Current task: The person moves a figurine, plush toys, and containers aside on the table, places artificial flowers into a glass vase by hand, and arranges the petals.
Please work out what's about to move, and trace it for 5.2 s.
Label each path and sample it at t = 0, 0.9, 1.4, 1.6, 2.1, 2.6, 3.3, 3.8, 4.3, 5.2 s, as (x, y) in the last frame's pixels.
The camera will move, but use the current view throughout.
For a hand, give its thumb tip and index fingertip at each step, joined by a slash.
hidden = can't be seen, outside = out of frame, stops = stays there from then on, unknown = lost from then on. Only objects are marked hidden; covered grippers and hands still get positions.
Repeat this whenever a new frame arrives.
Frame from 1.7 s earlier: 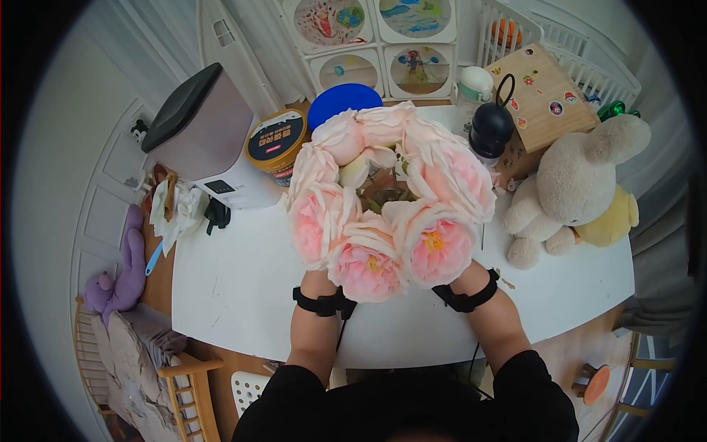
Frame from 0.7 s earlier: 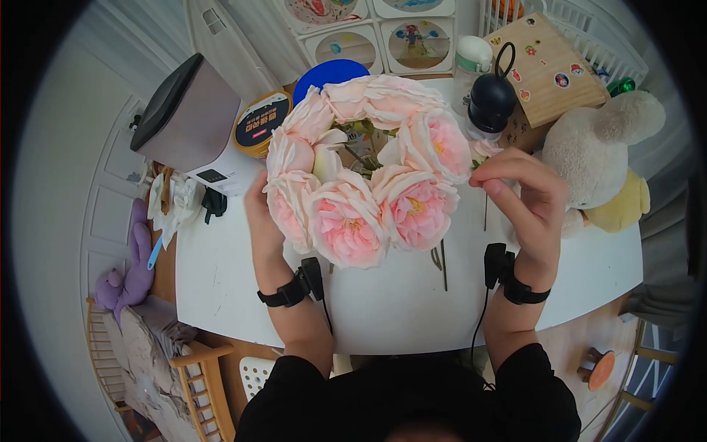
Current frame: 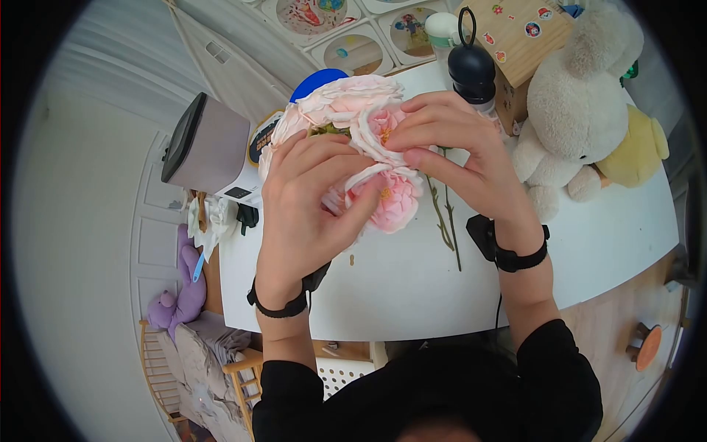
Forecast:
bunch of pink artificial roses: (348, 144) (354, 163) (354, 163) (354, 163) (331, 171) (307, 177) (355, 166) (363, 162) (369, 152) (339, 153)
textured clear glass vase: hidden hidden hidden hidden (332, 165) (332, 165) (368, 157) (378, 152) (375, 138) (348, 142)
left hand: (368, 186)/(366, 162) (329, 189)/(307, 157) (326, 208)/(303, 182) (322, 213)/(293, 188) (322, 215)/(314, 197) (289, 209)/(278, 190) (247, 203)/(243, 182) (260, 214)/(250, 196) (322, 214)/(302, 187) (336, 210)/(336, 188)
right hand: (412, 160)/(397, 141) (445, 177)/(442, 163) (472, 369)/(481, 355) (453, 332)/(471, 329) (390, 216)/(381, 180) (395, 191)/(388, 150) (375, 169)/(364, 146) (382, 176)/(370, 150) (419, 163)/(408, 132) (408, 153)/(398, 139)

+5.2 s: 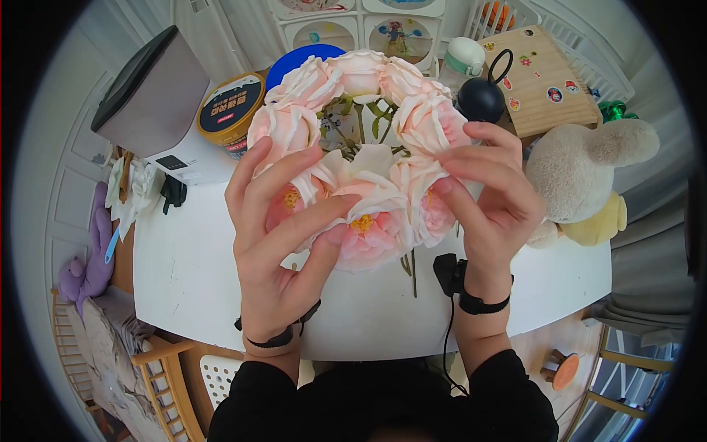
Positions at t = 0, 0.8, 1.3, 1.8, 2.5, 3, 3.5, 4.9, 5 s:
bunch of pink artificial roses: (359, 157) (348, 163) (344, 165) hidden hidden hidden hidden hidden hidden
left hand: (333, 229)/(346, 202) (282, 201)/(291, 172) (229, 195)/(216, 172) (223, 193)/(209, 172) (207, 194)/(193, 173) (215, 195)/(199, 176) (227, 194)/(208, 170) stops
right hand: (442, 183)/(447, 167) (375, 265)/(370, 217) (488, 174)/(504, 155) unknown

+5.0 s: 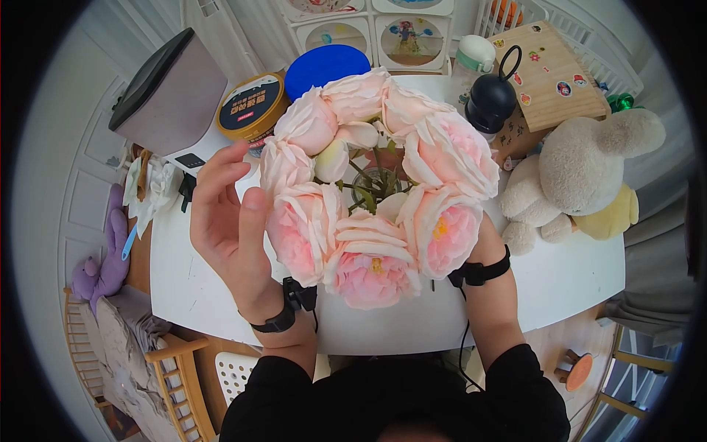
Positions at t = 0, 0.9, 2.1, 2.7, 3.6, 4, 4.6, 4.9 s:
bunch of pink artificial roses: hidden (381, 187) (347, 189) (345, 187) (343, 187) (357, 186) stops
textured clear glass vase: hidden (346, 181) (346, 181) (346, 181) (346, 183) (366, 181) stops
left hand: (250, 189)/(240, 160) (302, 251)/(269, 210) (335, 238)/(337, 217) (333, 230)/(339, 216) (203, 224)/(204, 198) (237, 258)/(254, 209) (348, 262)/(323, 218) (365, 248)/(363, 223)

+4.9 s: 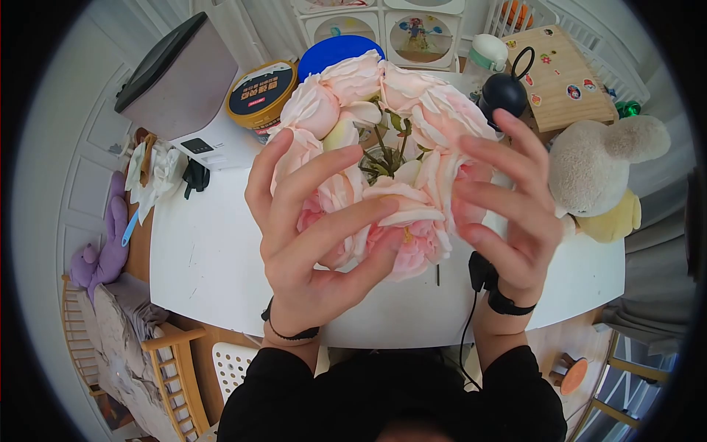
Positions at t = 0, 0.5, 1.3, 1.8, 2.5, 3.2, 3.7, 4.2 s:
bunch of pink artificial roses: (381, 166) (382, 166) (382, 169) (393, 164) (400, 166) (400, 165) (388, 163) (389, 162)
textured clear glass vase: (386, 164) (386, 164) (384, 164) (402, 152) (400, 153) stops
left hand: (381, 235)/(382, 209) (383, 234)/(382, 214) (234, 190)/(230, 157) (292, 214)/(271, 184) (425, 232)/(391, 178) (398, 216)/(386, 209) (255, 197)/(236, 161) (311, 209)/(287, 173)
right hand: (469, 226)/(466, 185) (452, 237)/(449, 190) (394, 200)/(384, 150) (405, 170)/(400, 127) (501, 192)/(502, 150) (485, 207)/(481, 159) (489, 167)/(493, 132) (438, 202)/(437, 164)

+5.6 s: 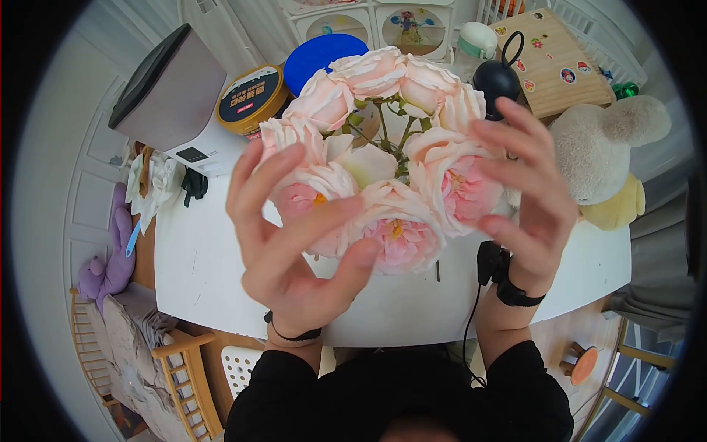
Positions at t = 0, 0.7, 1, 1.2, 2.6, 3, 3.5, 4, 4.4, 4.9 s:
bunch of pink artificial roses: (381, 160) (379, 160) (379, 159) (377, 158) (391, 142) (393, 142) (392, 140) (394, 138) (404, 137) (407, 138)
textured clear glass vase: (395, 157) (396, 154) (395, 153) (394, 153) (397, 128) stops
left hand: (366, 230)/(348, 204) (260, 192)/(244, 172) (266, 193)/(250, 175) (263, 193)/(248, 175) (335, 202)/(320, 165) (351, 176)/(349, 150) (351, 175)/(350, 159) (350, 176)/(350, 159) (386, 222)/(363, 180) (402, 208)/(395, 202)
right hand: (485, 213)/(484, 163) (403, 156)/(395, 108) (385, 160)/(378, 111) (385, 158)/(378, 109) (448, 167)/(447, 124) (492, 233)/(500, 186) (426, 258)/(425, 191) (427, 247)/(425, 186) (506, 170)/(510, 124) (478, 177)/(473, 132)

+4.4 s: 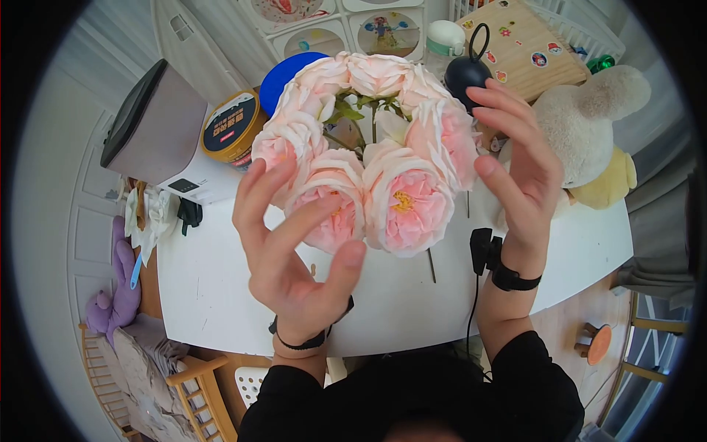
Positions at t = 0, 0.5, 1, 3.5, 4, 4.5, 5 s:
bunch of pink artificial roses: (367, 152) (372, 152) (368, 152) (380, 199) (360, 236) (379, 115) (337, 64)
textured clear glass vase: (365, 141) (365, 141) (365, 141) (387, 229) (378, 222) (366, 214) (356, 205)
left hand: (360, 235)/(332, 199) (378, 219)/(367, 215) (349, 220)/(328, 202) (315, 235)/(310, 210) (301, 244)/(297, 216) (391, 220)/(372, 157) (347, 227)/(358, 156)
right hand: (477, 167)/(475, 121) (449, 179)/(436, 136) (470, 166)/(461, 121) unknown

